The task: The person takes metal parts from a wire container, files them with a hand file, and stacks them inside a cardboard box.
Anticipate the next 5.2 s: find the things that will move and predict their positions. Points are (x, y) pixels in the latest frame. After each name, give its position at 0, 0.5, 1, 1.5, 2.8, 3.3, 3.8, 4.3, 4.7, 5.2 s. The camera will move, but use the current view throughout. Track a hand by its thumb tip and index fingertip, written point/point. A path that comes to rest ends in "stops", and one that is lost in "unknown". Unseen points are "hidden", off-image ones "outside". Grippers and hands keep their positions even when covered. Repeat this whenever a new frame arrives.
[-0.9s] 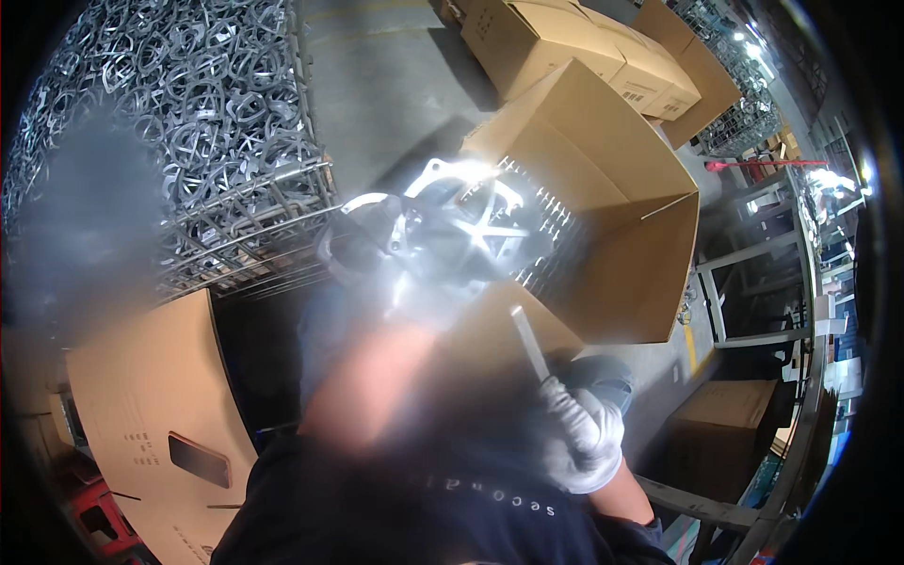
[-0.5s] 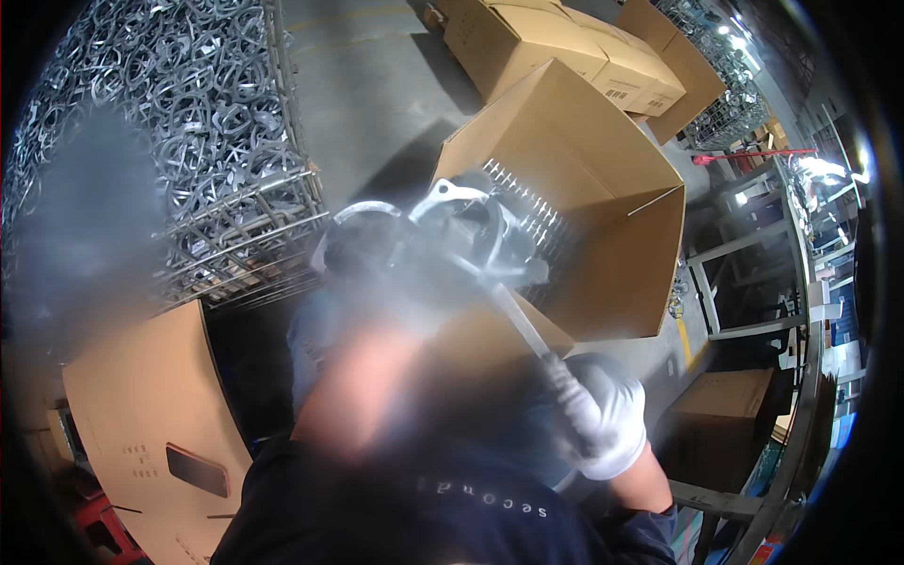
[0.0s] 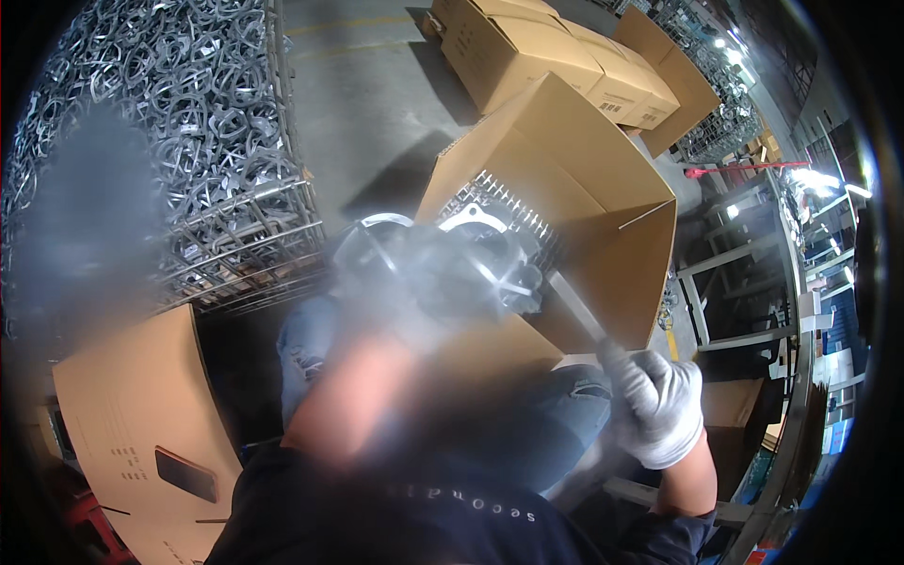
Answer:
flat metal hand file: (590, 325) (574, 305) (572, 285) (659, 277) (560, 248) (590, 261) (575, 251) (523, 287) (519, 295) (518, 299)
bunch of cast metal ring parts: (444, 263) (455, 285) (450, 282) (443, 267) (448, 296) (501, 294) (490, 292) (462, 275) stops
left hand: (408, 220)/(471, 220) (445, 236)/(523, 262) (428, 234)/(524, 253) (451, 241)/(492, 224) (453, 277)/(475, 266) (420, 283)/(442, 263) (517, 308)/(499, 281) (446, 284)/(454, 249) (435, 301)/(432, 251) (484, 336)/(483, 268)
right hand: (618, 393)/(609, 346) (617, 312)/(591, 289) (612, 291)/(602, 281) (609, 332)/(609, 328) (524, 303)/(510, 279) (546, 324)/(537, 296) (534, 322)/(529, 292) (557, 330)/(547, 306) (560, 336)/(543, 315) (551, 332)/(536, 323)

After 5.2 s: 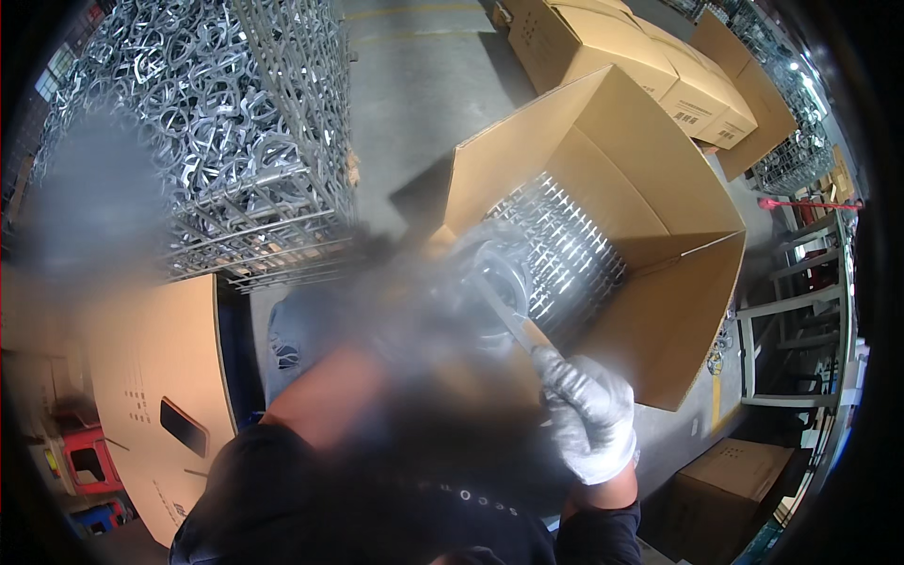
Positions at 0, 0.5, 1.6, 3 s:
flat metal hand file: (523, 332) (597, 313) (555, 316) (527, 345)
bunch of cast metal ring parts: (466, 290) (483, 306) (448, 269) (443, 239)
left hand: (486, 363)/(499, 285) (436, 255)/(525, 270) (367, 236)/(480, 225) (419, 224)/(457, 219)
right hand: (555, 379)/(535, 367) (596, 376)/(603, 343) (594, 383)/(583, 370) (564, 394)/(542, 381)

